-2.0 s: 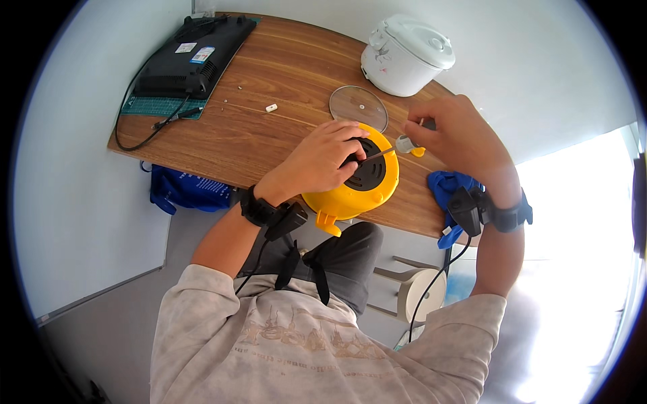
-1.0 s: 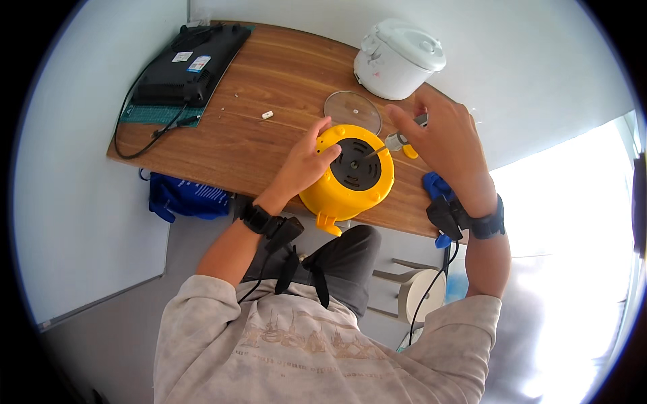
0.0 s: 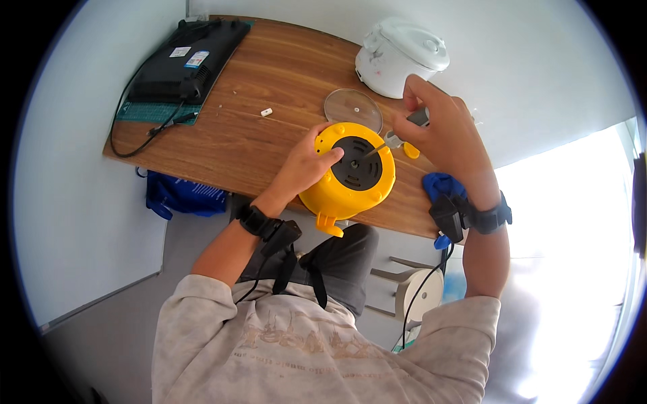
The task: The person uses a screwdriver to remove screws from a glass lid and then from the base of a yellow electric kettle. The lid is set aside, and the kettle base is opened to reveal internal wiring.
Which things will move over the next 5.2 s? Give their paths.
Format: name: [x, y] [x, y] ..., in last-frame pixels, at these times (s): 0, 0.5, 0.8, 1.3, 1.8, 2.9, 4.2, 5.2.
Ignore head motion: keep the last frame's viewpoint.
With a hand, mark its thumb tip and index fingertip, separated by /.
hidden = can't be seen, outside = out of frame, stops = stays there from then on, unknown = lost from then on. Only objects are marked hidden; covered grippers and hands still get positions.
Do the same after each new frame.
right hand: [390, 115]/[414, 107] [399, 121]/[417, 107] [385, 117]/[409, 110] [401, 133]/[418, 117] [398, 122]/[415, 119] [389, 126]/[400, 109] [388, 118]/[416, 113] [382, 130]/[404, 111]

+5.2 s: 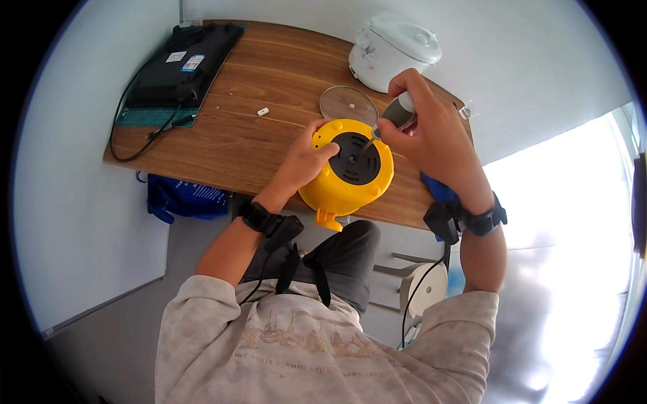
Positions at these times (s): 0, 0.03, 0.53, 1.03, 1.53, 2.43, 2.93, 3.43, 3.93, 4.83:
grey and white screwdriver: [388, 122] [386, 122] [396, 130] [391, 132] [392, 130] [394, 132] [395, 134] [396, 137] [391, 130] [393, 130]
right hand: [374, 120]/[394, 101] [374, 121]/[394, 103] [395, 122]/[412, 107] [383, 123]/[405, 108] [382, 117]/[406, 101] [389, 129]/[408, 110] [393, 125]/[412, 102] [392, 112]/[417, 102] [382, 124]/[406, 105] [388, 121]/[406, 105]

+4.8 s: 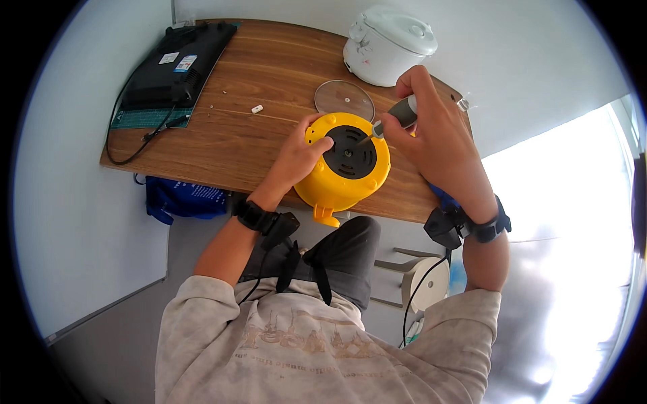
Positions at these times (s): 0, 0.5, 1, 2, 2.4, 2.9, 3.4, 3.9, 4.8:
right hand: [383, 113]/[402, 96] [383, 120]/[397, 101] [382, 118]/[397, 98] [389, 119]/[405, 96] [382, 120]/[404, 100] [380, 121]/[402, 95] [375, 126]/[398, 98] [382, 118]/[401, 93] [380, 124]/[403, 96]

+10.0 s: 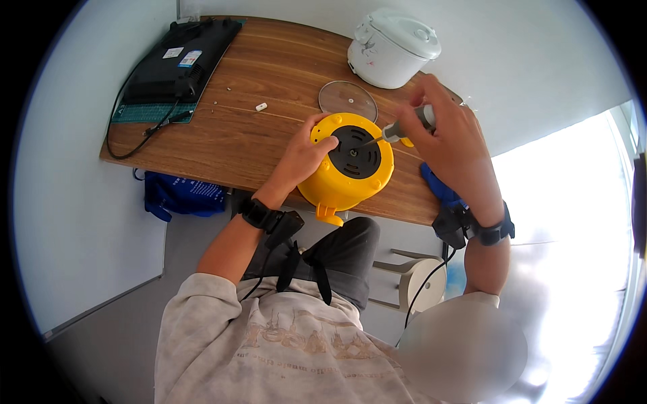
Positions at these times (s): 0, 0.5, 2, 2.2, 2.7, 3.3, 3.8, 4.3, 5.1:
right hand: [393, 115]/[418, 103] [394, 119]/[421, 106] [397, 117]/[415, 102] [390, 132]/[406, 105] [394, 118]/[412, 96] [387, 127]/[412, 102] [393, 118]/[414, 99] stops

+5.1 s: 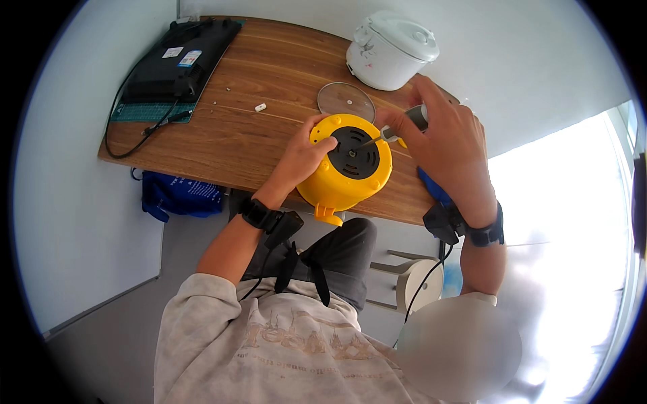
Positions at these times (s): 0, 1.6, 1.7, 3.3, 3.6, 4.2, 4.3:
right hand: [392, 120]/[415, 101] [401, 120]/[424, 104] [401, 121]/[425, 105] [403, 120]/[427, 103] [388, 101]/[416, 88] [389, 108]/[414, 93] [389, 109]/[413, 91]

